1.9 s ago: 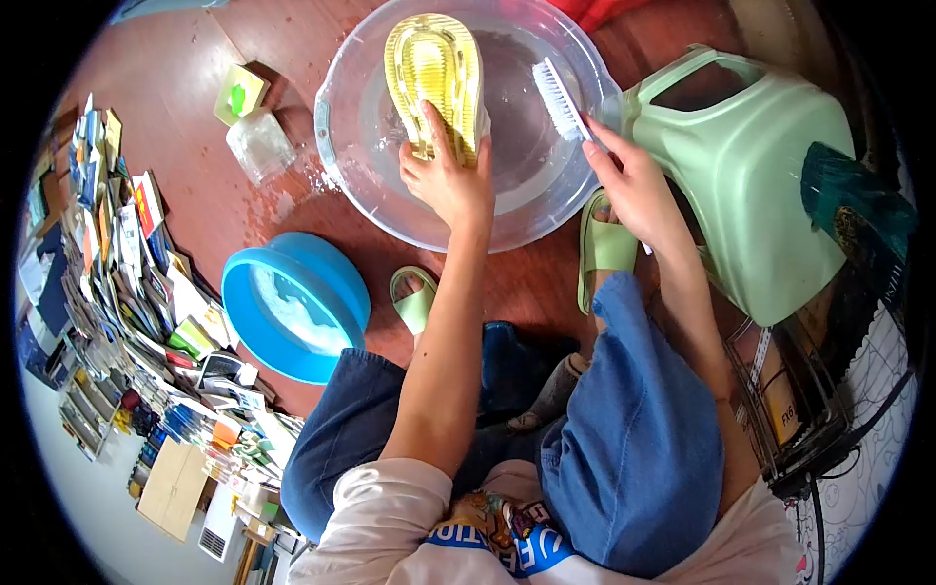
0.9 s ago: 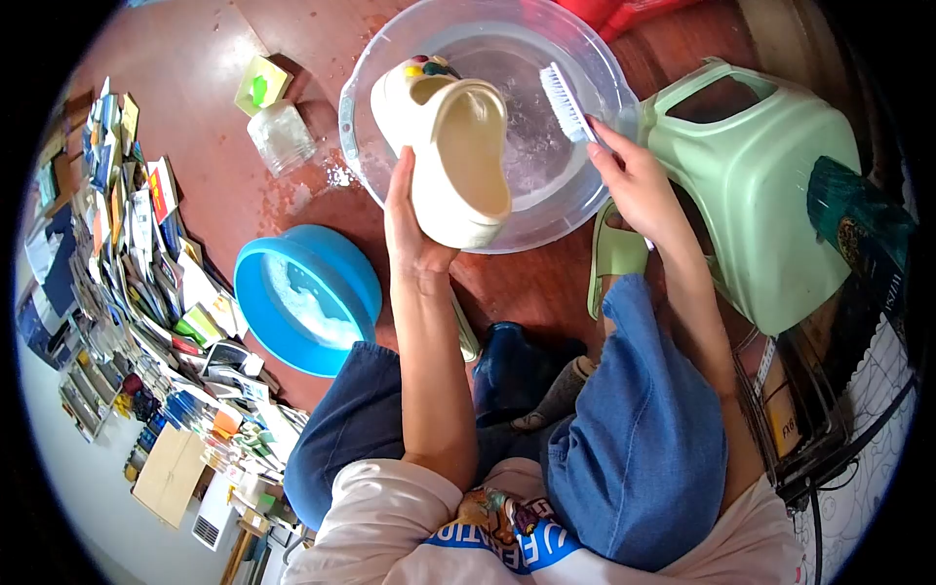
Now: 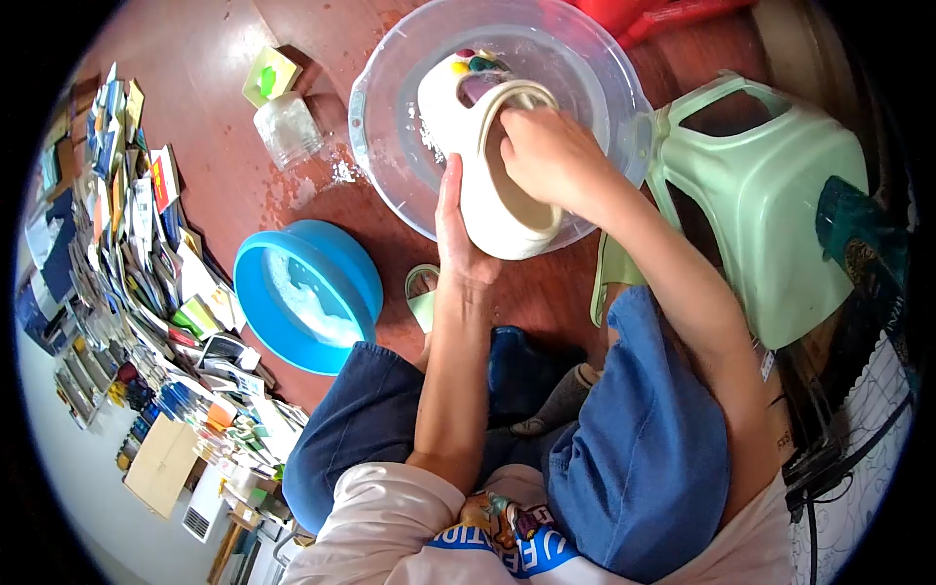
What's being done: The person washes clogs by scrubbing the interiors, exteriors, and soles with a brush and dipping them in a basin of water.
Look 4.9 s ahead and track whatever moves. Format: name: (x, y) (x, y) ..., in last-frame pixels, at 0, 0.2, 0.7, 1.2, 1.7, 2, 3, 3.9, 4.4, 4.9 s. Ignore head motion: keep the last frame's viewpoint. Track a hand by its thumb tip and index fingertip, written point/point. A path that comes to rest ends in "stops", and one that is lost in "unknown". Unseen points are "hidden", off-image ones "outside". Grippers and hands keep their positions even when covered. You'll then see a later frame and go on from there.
cream clog with colorful charms: (486, 149) (477, 146) (488, 150) (453, 145) (463, 149) (454, 145) (442, 122) (498, 98) (495, 96) (474, 89)
purple scrub brush: (490, 99) (514, 162) (492, 106) (500, 161) (512, 169) (508, 180) (567, 174) (609, 141) stops
left hand: (451, 162)/(487, 138) (442, 158)/(480, 135) (444, 162)/(484, 138) (416, 159)/(456, 132) (425, 161)/(464, 135) (417, 160)/(455, 134) (450, 159)/(429, 131) (517, 159)/(488, 103) (514, 156)/(485, 100) (501, 154)/(459, 103)
right hand: (507, 148)/(494, 118) (543, 206)/(527, 161) (518, 149)/(509, 114) (542, 210)/(526, 172) (558, 217)/(534, 175) (556, 236)/(535, 189) (600, 223)/(577, 177) (624, 185)/(621, 142) (617, 182)/(614, 144) (618, 189)/(615, 149)

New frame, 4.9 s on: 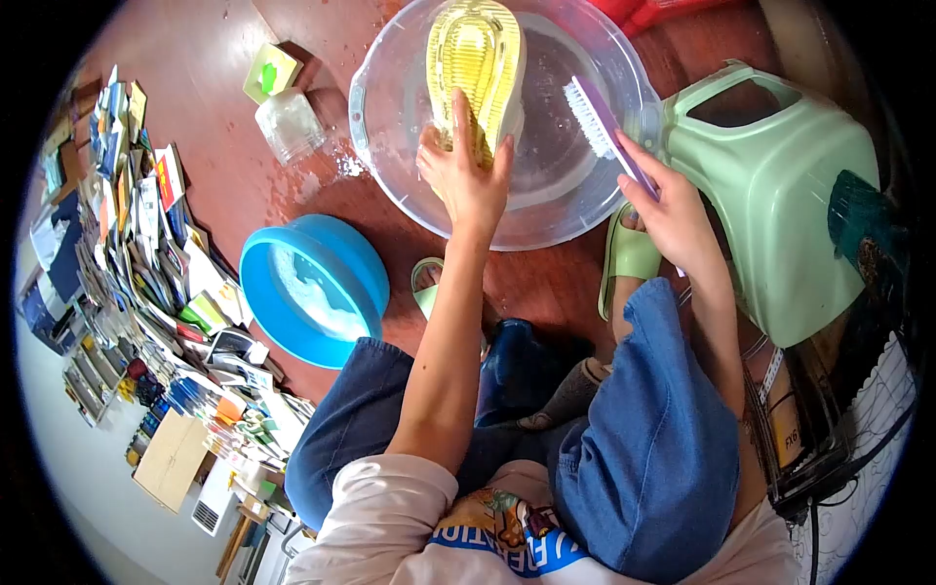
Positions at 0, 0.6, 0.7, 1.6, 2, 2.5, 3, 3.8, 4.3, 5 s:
cream clog with colorful charms: (474, 80) (476, 79) (483, 87) (491, 85) (474, 79) (431, 73) (225, 256) (194, 475) (203, 290) hidden
purple scrub brush: (605, 132) (609, 133) (611, 133) (601, 134) (611, 133) (616, 134) (608, 198) outside hidden hidden
left hand: (504, 145)/(458, 95) (514, 147)/(454, 98) (520, 154)/(463, 103) (518, 146)/(478, 92) (512, 146)/(461, 95) (476, 129)/(385, 88) (188, 305)/(233, 218) (162, 449)/(177, 421) (204, 331)/(229, 244) (221, 380)/(169, 289)
right hand: (623, 181)/(620, 139) (626, 177)/(624, 135) (628, 178)/(624, 136) (619, 180)/(614, 137) (626, 184)/(622, 143) (631, 193)/(630, 143) (659, 403)/(629, 188) outside/(253, 476) unknown

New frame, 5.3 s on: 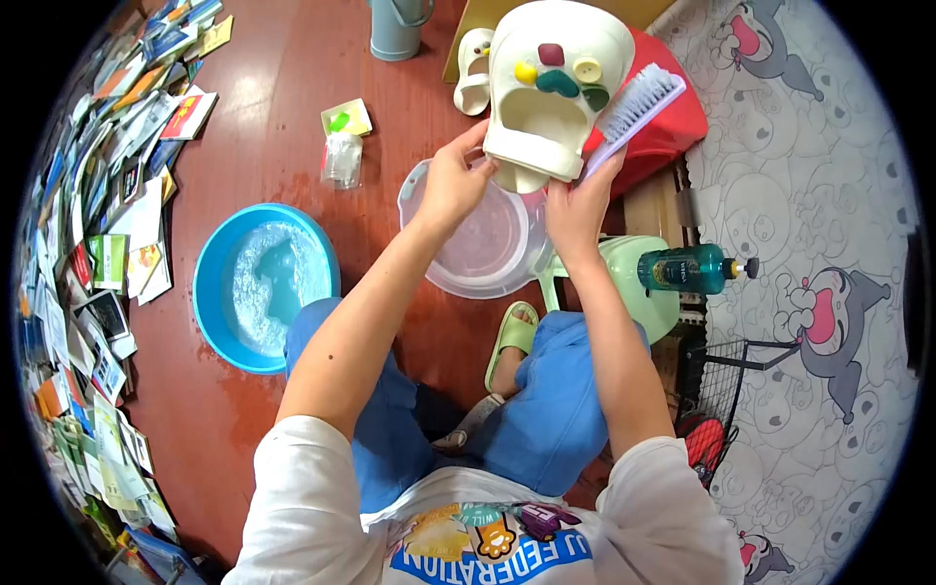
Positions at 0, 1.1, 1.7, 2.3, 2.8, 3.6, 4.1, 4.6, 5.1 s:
cream clog with colorful charms: (550, 91) (499, 163) (453, 181) (457, 198) (464, 208) (475, 204) (475, 206) (472, 212) (462, 203)
purple scrub brush: (629, 120) (529, 227) (481, 211) (489, 172) (509, 190) (514, 179) (502, 186) (518, 181) (506, 219)
left hand: (499, 161)/(498, 120) (509, 187)/(492, 169) (453, 207)/(441, 189) (453, 231)/(445, 199) (449, 245)/(446, 213) (463, 238)/(462, 192) (462, 243)/(463, 192) (463, 244)/(459, 209) (451, 200)/(449, 209)
right hand: (555, 158)/(620, 125) (521, 180)/(515, 178) (478, 237)/(486, 217) (495, 203)/(496, 181) (510, 203)/(515, 188) (516, 212)/(520, 187) (503, 236)/(505, 202) (523, 194)/(525, 178) (508, 232)/(507, 226)

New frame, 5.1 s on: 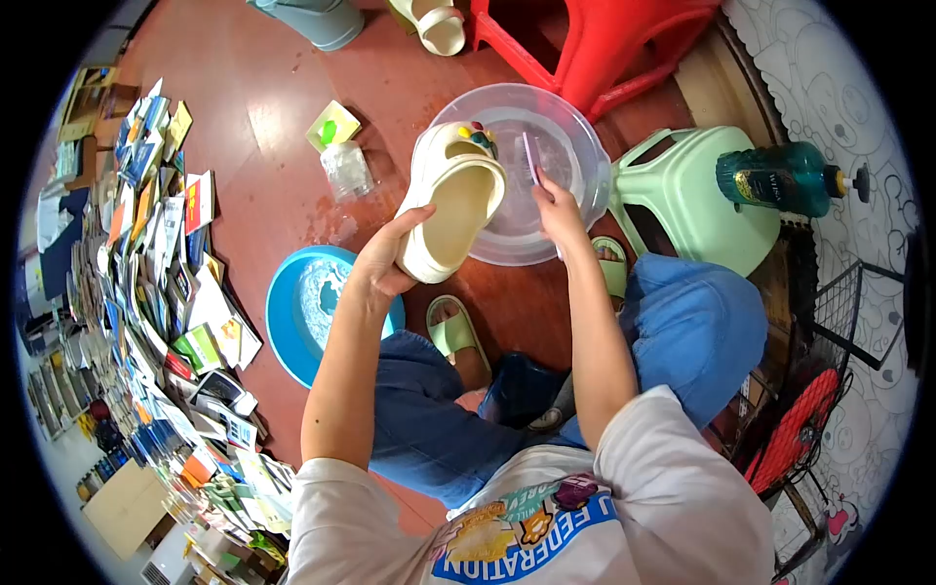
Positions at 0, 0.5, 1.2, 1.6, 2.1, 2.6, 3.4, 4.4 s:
cream clog with colorful charms: (450, 197) (467, 206) (457, 196) (459, 195) (466, 190) (442, 172) (454, 169) (473, 146)
purple scrub brush: (532, 168) (520, 147) (539, 178) (530, 181) (548, 148) (541, 180) (527, 144) (482, 186)
left hand: (430, 207)/(444, 206) (443, 234)/(449, 218) (421, 203)/(440, 199) (426, 207)/(450, 200) (420, 211)/(444, 207) (403, 191)/(429, 182) (421, 187)/(444, 173) (468, 154)/(463, 152)
right hand: (539, 185)/(538, 174) (528, 179)/(526, 154) (543, 211)/(545, 189) (528, 231)/(534, 192) (546, 177)/(553, 150) (540, 194)/(544, 175) (538, 189)/(539, 147) (502, 262)/(502, 203)

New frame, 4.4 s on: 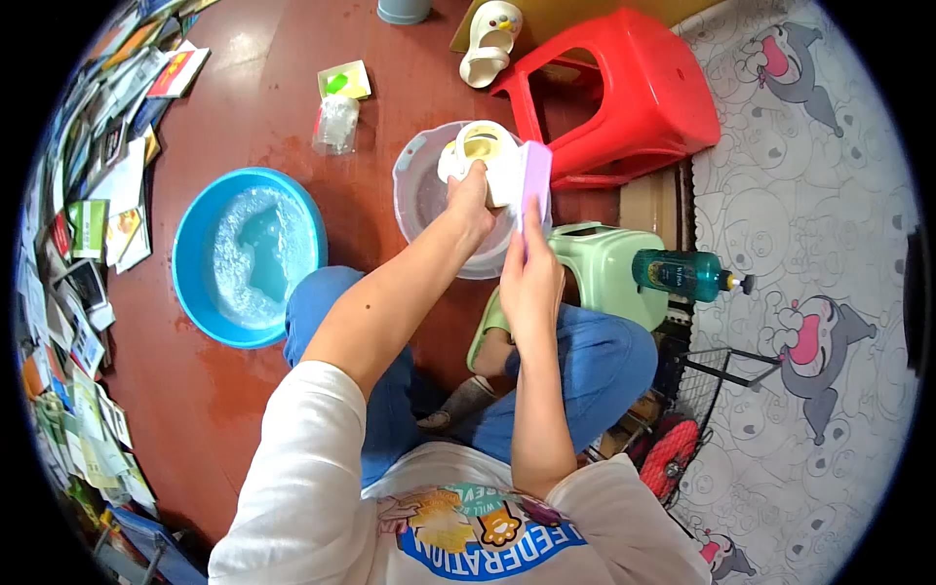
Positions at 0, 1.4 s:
cream clog with colorful charms: (486, 161) (534, 173)
purple scrub brush: (534, 183) (553, 141)
left hand: (484, 163)/(470, 161) (522, 205)/(517, 185)
right hand: (519, 238)/(537, 200) (543, 172)/(549, 162)

